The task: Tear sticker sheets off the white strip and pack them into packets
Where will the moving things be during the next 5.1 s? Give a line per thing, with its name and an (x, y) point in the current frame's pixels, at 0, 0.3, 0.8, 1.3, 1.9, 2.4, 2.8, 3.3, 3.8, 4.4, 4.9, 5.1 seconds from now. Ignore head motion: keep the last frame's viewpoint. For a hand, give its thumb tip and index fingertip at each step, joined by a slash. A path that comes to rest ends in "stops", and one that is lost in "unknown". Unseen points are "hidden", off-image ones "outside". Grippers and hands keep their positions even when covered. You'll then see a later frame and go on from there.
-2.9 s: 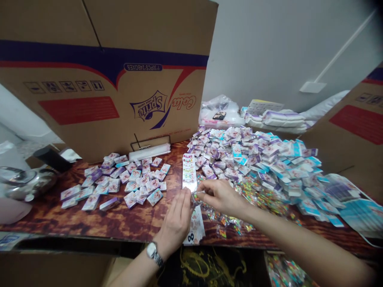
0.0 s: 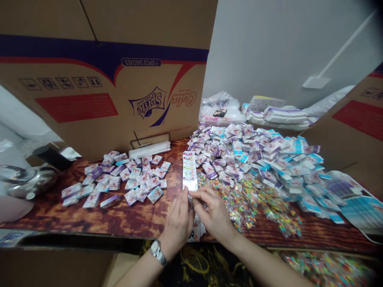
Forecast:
small purple and white packet box: (191, 201) (191, 201) (192, 201) (192, 202) (191, 204) (189, 203) (190, 199) (192, 201) (193, 202) (192, 201) (190, 200) (183, 202)
left hand: (190, 207)/(189, 188) (188, 209)/(190, 189) (189, 209)/(191, 190) (190, 210)/(192, 194) (190, 213)/(191, 195) (187, 210)/(189, 193) (190, 208)/(187, 188) (193, 210)/(189, 192) (193, 211)/(190, 192) (185, 210)/(189, 191) (188, 209)/(187, 189) (182, 206)/(178, 186)
right hand: (196, 200)/(188, 197) (195, 200)/(191, 198) (197, 201)/(193, 199) (197, 200)/(193, 197) (197, 201)/(195, 199) (195, 200)/(188, 198) (197, 204)/(194, 192) (199, 202)/(195, 192) (199, 203)/(193, 196) (198, 203)/(194, 193) (195, 208)/(192, 190) (190, 205)/(186, 187)

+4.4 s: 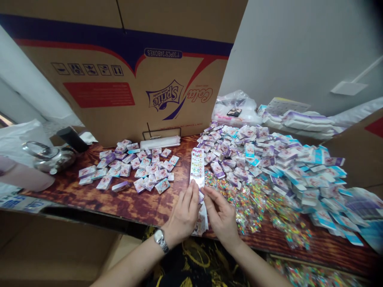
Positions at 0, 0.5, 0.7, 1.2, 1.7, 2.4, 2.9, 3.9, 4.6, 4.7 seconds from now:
small purple and white packet box: (200, 197) (199, 195) (191, 196) hidden hidden hidden hidden hidden hidden hidden
short colorful sticker sheet: hidden hidden hidden (196, 178) (196, 183) (192, 197) (193, 201) (183, 197) (200, 195) (199, 195)
left hand: (192, 205)/(199, 187) (196, 203)/(197, 184) (189, 199)/(188, 180) (198, 214)/(200, 198) (200, 207)/(203, 204) (189, 180)/(200, 184) (200, 200)/(200, 196) (188, 185)/(190, 180) (198, 201)/(205, 199) (204, 212)/(206, 204)
right hand: (207, 199)/(203, 189) (203, 204)/(202, 185) (198, 200)/(196, 182) (196, 186)/(195, 172) (202, 179)/(197, 173) (209, 217)/(197, 206) (201, 177)/(204, 184) (199, 223)/(189, 208) (206, 183)/(201, 183) (205, 180)/(201, 179)

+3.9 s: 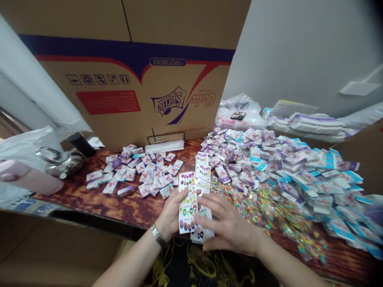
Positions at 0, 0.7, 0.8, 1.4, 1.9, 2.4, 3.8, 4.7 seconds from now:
short colorful sticker sheet: (188, 203) (205, 201) (204, 201) (198, 204) (201, 207) (220, 209) (218, 211) (219, 199)
left hand: (192, 190)/(195, 185) (203, 207)/(210, 205) (210, 219)/(211, 210) (198, 198)/(201, 200) (205, 213)/(207, 209) (219, 212)/(221, 208) (221, 216)/(225, 212) (221, 202)/(224, 200)
right hand: (205, 230)/(194, 215) (211, 189)/(206, 188) (210, 185)/(205, 185) (204, 218)/(195, 212) (205, 211)/(205, 206) (223, 212)/(218, 209) (237, 218)/(231, 213) (232, 240)/(231, 235)

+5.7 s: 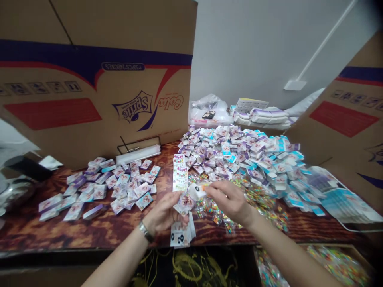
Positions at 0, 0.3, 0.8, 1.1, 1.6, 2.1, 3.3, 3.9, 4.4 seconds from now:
short colorful sticker sheet: (195, 192) (184, 199) hidden hidden hidden hidden hidden hidden hidden
small purple and white packet box: (184, 205) (176, 211) (175, 214) (175, 214) (175, 216) (173, 216) (179, 208) stops
small clear bag of colorful pieces: (205, 188) (188, 194) (178, 200) (175, 201) (175, 207) hidden hidden hidden hidden
left hand: (180, 194)/(189, 199) (171, 198)/(184, 209) (171, 202)/(180, 208) (172, 202)/(180, 208) (173, 205)/(181, 210) (169, 204)/(179, 209) (179, 215)/(177, 192) (179, 217)/(182, 202) (179, 217)/(178, 196)
right hand: (213, 194)/(205, 190) (196, 205)/(190, 207) (196, 211)/(185, 209) (197, 214)/(183, 210) (190, 216)/(183, 214) (191, 215)/(180, 207) (189, 213)/(181, 204) (186, 210)/(182, 210) (186, 206)/(181, 206)

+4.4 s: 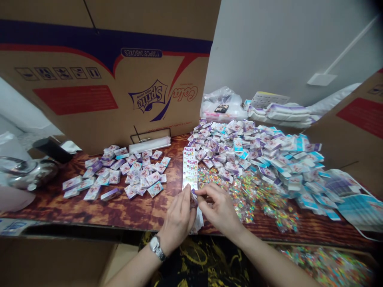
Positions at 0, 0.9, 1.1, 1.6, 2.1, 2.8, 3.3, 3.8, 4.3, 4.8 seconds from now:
short colorful sticker sheet: hidden (190, 178) (190, 178) (189, 180) (189, 183) (195, 187) (209, 177) (204, 189) (197, 209) (192, 199)
long white sticker strip: (191, 189) (191, 189) (191, 189) (191, 189) (191, 189) (191, 189) (185, 202) (190, 191) stops
left hand: (192, 206)/(192, 186) (162, 180)/(157, 165) (189, 210)/(192, 195) (193, 217)/(195, 199) (179, 196)/(182, 192) (180, 194)/(191, 205) (190, 194)/(191, 192) (190, 191)/(187, 180) (190, 196)/(203, 200) (196, 204)/(199, 200)
right hand: (200, 196)/(195, 196) (193, 184)/(192, 168) (190, 185)/(189, 171) (190, 185)/(186, 178) (193, 188)/(190, 180) (206, 208)/(197, 203) (212, 187)/(210, 177) (218, 185)/(209, 179) (209, 197)/(198, 195) (205, 191)/(195, 186)

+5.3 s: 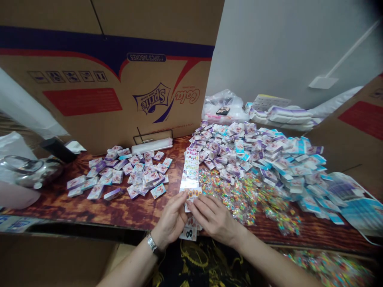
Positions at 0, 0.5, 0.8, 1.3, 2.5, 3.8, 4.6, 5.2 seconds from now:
short colorful sticker sheet: (193, 199) (196, 200) (198, 201) (193, 202) (220, 202) (228, 186) hidden hidden
small purple and white packet box: hidden hidden hidden hidden hidden (218, 186) (196, 195) (194, 199)
small clear bag of colorful pieces: hidden hidden hidden hidden (227, 213) hidden (210, 188) (207, 194)
left hand: (187, 193)/(191, 193) (195, 207)/(195, 198) (200, 206)/(200, 205) (198, 202)/(200, 200) (224, 205)/(224, 202) (218, 193)/(218, 183) (197, 203)/(199, 190) (195, 206)/(195, 192)
right hand: (198, 218)/(189, 207) (198, 201)/(196, 201) (201, 203)/(201, 207) (230, 206)/(225, 204) (228, 205)/(224, 208) (234, 184)/(228, 183) (215, 187)/(214, 191) (211, 192)/(210, 196)

